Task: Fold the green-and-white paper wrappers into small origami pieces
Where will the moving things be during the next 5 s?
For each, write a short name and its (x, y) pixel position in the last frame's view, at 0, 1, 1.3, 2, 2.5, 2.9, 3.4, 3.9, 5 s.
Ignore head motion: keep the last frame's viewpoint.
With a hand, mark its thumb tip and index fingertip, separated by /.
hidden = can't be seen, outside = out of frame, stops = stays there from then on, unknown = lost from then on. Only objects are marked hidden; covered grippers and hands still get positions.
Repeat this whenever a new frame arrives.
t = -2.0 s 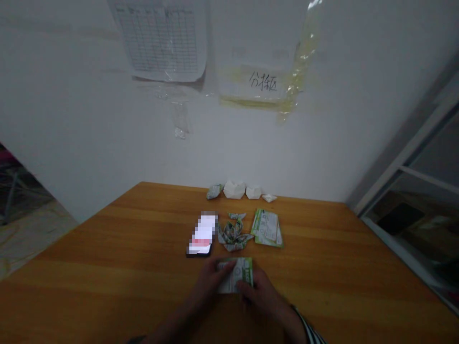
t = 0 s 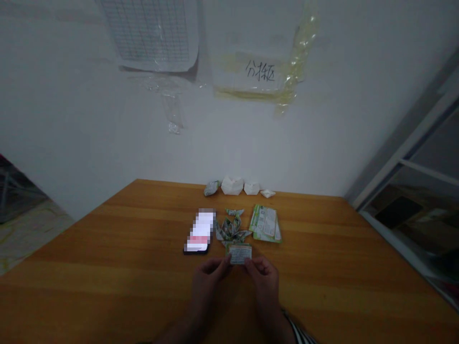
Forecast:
green-and-white paper wrapper: (240, 255) (242, 256) (241, 257) (244, 267) (242, 260) (241, 258) (236, 260) (238, 265) (237, 269)
left hand: (230, 257)/(231, 264) (232, 260)/(227, 251) (233, 261)/(230, 255) (237, 264)/(238, 262) (238, 257)/(241, 253) (245, 265)/(243, 287) (244, 269)/(242, 273) (234, 255)/(235, 273) (233, 261)/(233, 247)
right hand: (247, 260)/(248, 268) (249, 260)/(250, 251) (250, 259)/(245, 259) (252, 257)/(251, 270) (248, 257)/(248, 276) (249, 260)/(246, 278) (244, 262)/(246, 281) (244, 261)/(246, 282) (242, 278)/(239, 261)

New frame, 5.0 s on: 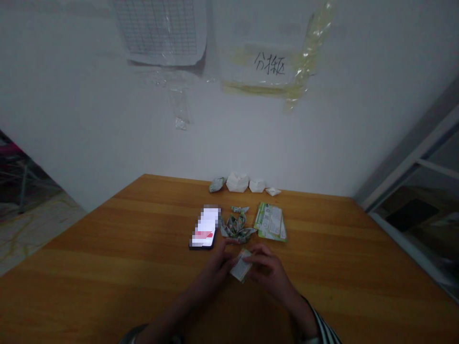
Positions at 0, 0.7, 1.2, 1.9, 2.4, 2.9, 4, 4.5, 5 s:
left hand: (238, 257)/(238, 244) (242, 268)/(247, 258) unknown
right hand: (247, 275)/(244, 258) (251, 268)/(250, 261) (250, 273)/(249, 252) (246, 275)/(248, 254) (243, 281)/(246, 267) (251, 265)/(251, 270) (254, 259)/(253, 263) stops

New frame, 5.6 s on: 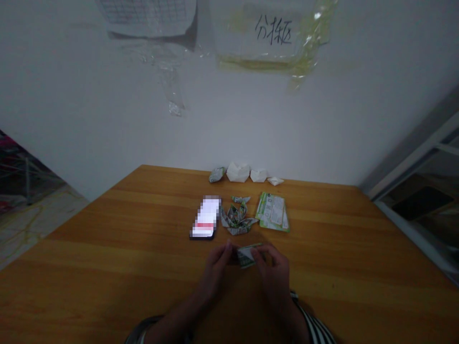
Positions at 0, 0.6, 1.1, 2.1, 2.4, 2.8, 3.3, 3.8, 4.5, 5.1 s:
left hand: (234, 243)/(241, 255) (240, 245)/(241, 262) (244, 250)/(242, 265) (239, 247)/(233, 264) (244, 253)/(238, 268) (240, 245)/(239, 260) (242, 252)/(244, 257) (242, 249)/(248, 254) (236, 240)/(239, 254) (236, 240)/(244, 247)
right hand: (253, 250)/(253, 254) (253, 250)/(253, 253) (255, 248)/(259, 248) (252, 255)/(254, 227) (244, 258)/(248, 233) (248, 262)/(248, 240) (250, 252)/(250, 258) (251, 251)/(250, 251) (251, 262)/(235, 247) (247, 250)/(242, 255)

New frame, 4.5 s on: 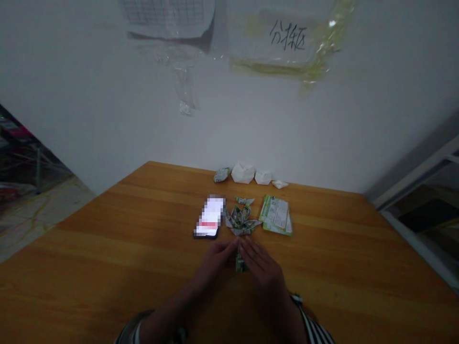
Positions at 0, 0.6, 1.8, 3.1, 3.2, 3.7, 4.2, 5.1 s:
green-and-white paper wrapper: (242, 259) (244, 257) (247, 262) (249, 254) (250, 255) (248, 253) (247, 250) (252, 252)
left hand: (240, 241)/(243, 255) (240, 241)/(248, 249) (249, 251)/(252, 254) (245, 251)/(244, 233) (247, 261)/(249, 242) (242, 258)/(245, 255) (247, 251)/(241, 258) (248, 259)/(250, 248)
right hand: (254, 264)/(240, 248) (251, 251)/(245, 256) (249, 258)/(247, 265) (253, 253)/(252, 243) (257, 253)/(252, 250) (250, 264)/(251, 258) (250, 255)/(253, 264) (257, 250)/(256, 249)

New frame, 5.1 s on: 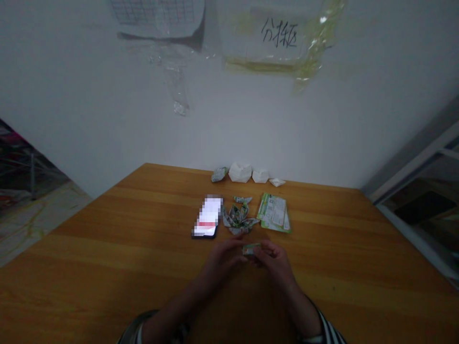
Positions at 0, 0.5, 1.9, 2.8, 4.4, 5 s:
green-and-white paper wrapper: (250, 250) (246, 258) (244, 265) (243, 259) (241, 252) (245, 254)
left hand: (246, 258)/(248, 246) (246, 253)/(246, 248) (247, 253)/(244, 272) (246, 248)/(244, 262) (241, 251)/(246, 237) (242, 250)/(245, 247)
right hand: (255, 248)/(254, 247) (253, 253)/(251, 253) (249, 253)/(250, 261) (250, 252)/(251, 260) (244, 255)/(239, 251) (251, 255)/(246, 244)

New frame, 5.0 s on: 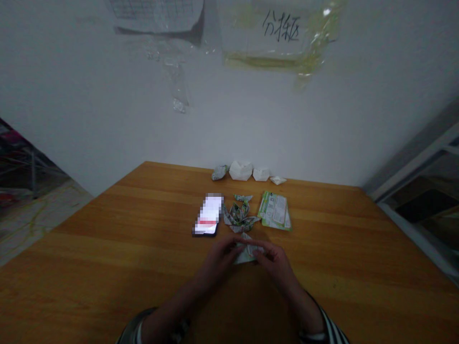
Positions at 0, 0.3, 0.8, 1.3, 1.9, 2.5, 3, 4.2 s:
left hand: (243, 248)/(246, 245) (247, 259)/(246, 240) (247, 250)/(249, 247) (245, 250)/(244, 248) (243, 250)/(243, 244) (238, 242)/(243, 233) (245, 249)/(245, 231) (244, 260)/(246, 239)
right hand: (252, 252)/(247, 242) (253, 258)/(250, 239) (255, 247)/(251, 245) (254, 249)/(250, 239) (250, 258)/(249, 244) (260, 248)/(257, 232) (260, 247)/(262, 226) (258, 247)/(253, 243)

